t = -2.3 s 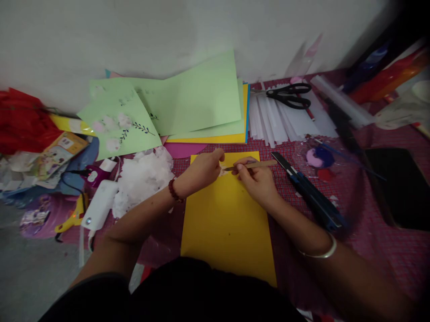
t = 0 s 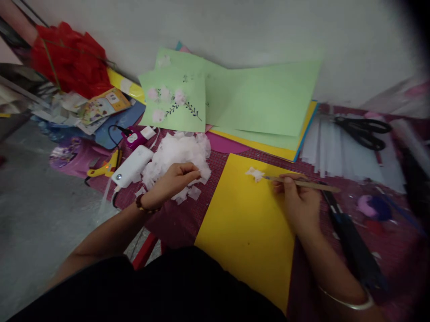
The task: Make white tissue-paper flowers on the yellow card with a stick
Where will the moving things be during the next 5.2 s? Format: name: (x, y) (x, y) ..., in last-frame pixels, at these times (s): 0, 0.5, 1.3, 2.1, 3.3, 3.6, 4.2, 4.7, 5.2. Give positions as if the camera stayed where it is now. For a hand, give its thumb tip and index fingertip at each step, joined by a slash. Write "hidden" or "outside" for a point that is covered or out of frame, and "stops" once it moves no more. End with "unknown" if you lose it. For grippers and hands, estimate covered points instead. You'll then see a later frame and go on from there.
thin wooden stick tool: (301, 183) (315, 188) (290, 185) (281, 185) (297, 185) (290, 185) (294, 181) (297, 182) (280, 186)
white tissue square: hidden hidden hidden hidden (198, 191) (212, 180) (248, 173) (250, 176) (252, 174)
left hand: (201, 173)/(198, 182) (238, 174)/(234, 178) (246, 179)/(244, 178) (241, 177)/(241, 180) (193, 198)/(197, 197) (207, 178)/(208, 181) (242, 172)/(242, 173) (246, 182)/(242, 184) (246, 181)/(244, 183)
right hand: (286, 178)/(280, 181) (302, 181)/(295, 182) (273, 181)/(267, 182) (268, 180)/(262, 179) (279, 181)/(276, 184) (277, 181)/(271, 185) (282, 175)/(275, 178) (284, 177)/(277, 178) (268, 182)/(261, 184)

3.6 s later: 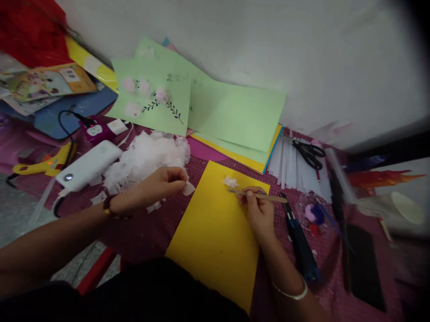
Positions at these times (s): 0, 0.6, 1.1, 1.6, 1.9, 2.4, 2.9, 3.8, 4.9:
thin wooden stick tool: (258, 195) (262, 192) (263, 193) (250, 196) (244, 198) (241, 201) (262, 196) (235, 198) (255, 189)
white tissue square: (188, 188) (224, 182) (225, 184) (227, 182) hidden hidden hidden hidden hidden
left hand: (184, 186)/(185, 189) (218, 180)/(218, 181) (221, 190)/(217, 192) (221, 189)/(218, 191) (224, 196)/(218, 192) (218, 190)/(216, 191) (219, 184)/(223, 182) (222, 177)/(223, 180) (197, 186)/(197, 190)
right hand: (248, 191)/(243, 194) (252, 186)/(247, 188) (254, 188)/(248, 189) (240, 192)/(234, 193) (236, 194)/(230, 192) (235, 197)/(230, 195) (251, 191)/(244, 193) (230, 198)/(224, 193) (247, 184)/(241, 186)

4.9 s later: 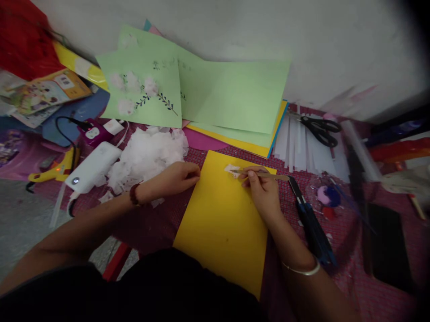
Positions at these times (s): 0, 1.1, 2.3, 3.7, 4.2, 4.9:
thin wooden stick tool: (259, 174) (272, 180) (270, 178) (271, 176) (285, 177) (275, 179)
white tissue square: hidden (166, 190) (229, 172) (237, 171) hidden hidden
left hand: (197, 177)/(198, 181) (166, 189)/(167, 191) (221, 179)/(225, 178) (234, 170)/(233, 171) (177, 156)/(169, 157) (174, 193)/(166, 182)
right hand: (250, 170)/(244, 173) (260, 176)/(252, 180) (261, 173)/(253, 178) (259, 170)/(253, 177) (267, 171)/(265, 174) (260, 175)/(257, 177)

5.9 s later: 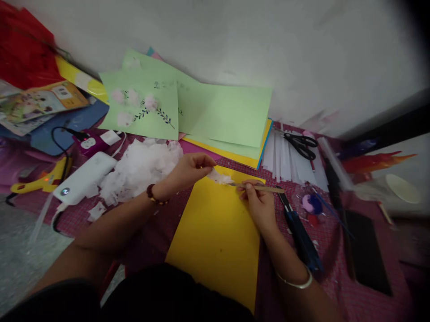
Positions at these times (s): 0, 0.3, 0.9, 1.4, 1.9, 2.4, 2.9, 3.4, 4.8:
thin wooden stick tool: (256, 187) (257, 187) (266, 188) (258, 186) (273, 186) (262, 189) (260, 189) (262, 188) (270, 190)
white tissue square: (214, 175) (217, 177) (218, 181) (218, 180) (232, 190) (233, 187) (231, 185) hidden hidden
left hand: (211, 169)/(214, 168) (213, 174)/(216, 170) (217, 180)/(217, 175) (217, 179)/(218, 174) (229, 185)/(235, 183) (230, 177)/(234, 175) (216, 165)/(214, 171) (213, 166)/(215, 170) (167, 170)/(166, 171)
right hand: (247, 183)/(243, 186) (247, 182)/(243, 184) (256, 183)/(251, 187) (250, 181)/(246, 186) (263, 180)/(258, 183) (251, 184)/(244, 191) (248, 185)/(242, 190) (253, 183)/(247, 186) (256, 184)/(252, 187)

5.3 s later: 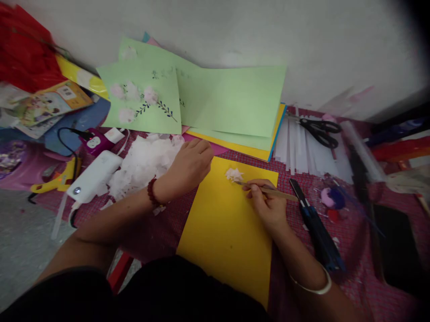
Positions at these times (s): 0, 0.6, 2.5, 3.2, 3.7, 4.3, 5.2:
thin wooden stick tool: (265, 191) (278, 184) (277, 185) (278, 187) (264, 189) (182, 213) (183, 195)
white tissue square: (197, 178) (227, 183) hidden hidden hidden hidden hidden
left hand: (209, 160)/(209, 163) (224, 182)/(227, 182) (194, 165)/(193, 164) (160, 172)/(162, 169) (157, 187)/(158, 172) (125, 195)/(121, 192) (122, 203)/(128, 203)
right hand: (253, 187)/(246, 189) (266, 178)/(259, 181) (263, 180)/(259, 183) (262, 183)/(257, 186) (245, 189)/(240, 193) (168, 215)/(171, 210) (169, 188)/(180, 194)

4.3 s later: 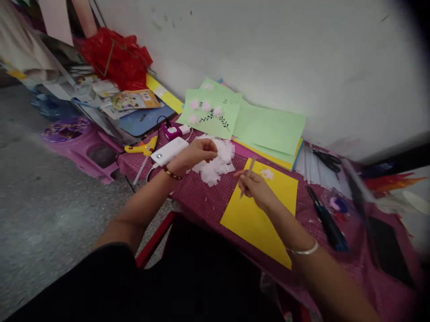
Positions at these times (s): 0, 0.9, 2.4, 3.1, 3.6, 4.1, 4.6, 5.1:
thin wooden stick tool: (247, 178) (242, 172) (305, 182) (299, 180) (292, 179) (294, 179) (306, 185) (305, 185)
white tissue square: hidden (196, 170) (268, 161) (263, 170) (261, 172) (270, 177) (275, 179) (280, 174)
left hand: (216, 158)/(216, 155) (198, 168)/(199, 170) (268, 162)/(265, 161) (262, 170)/(259, 169) (260, 171)/(258, 171) (267, 176)/(268, 175) (276, 180)/(274, 180) (279, 175)/(283, 169)
right hand: (239, 176)/(236, 177) (234, 165)/(237, 172) (303, 174)/(291, 179) (290, 174)/(284, 180) (288, 172)/(281, 176) (291, 171)/(282, 176) (307, 178)/(298, 180) (304, 178)/(295, 181)

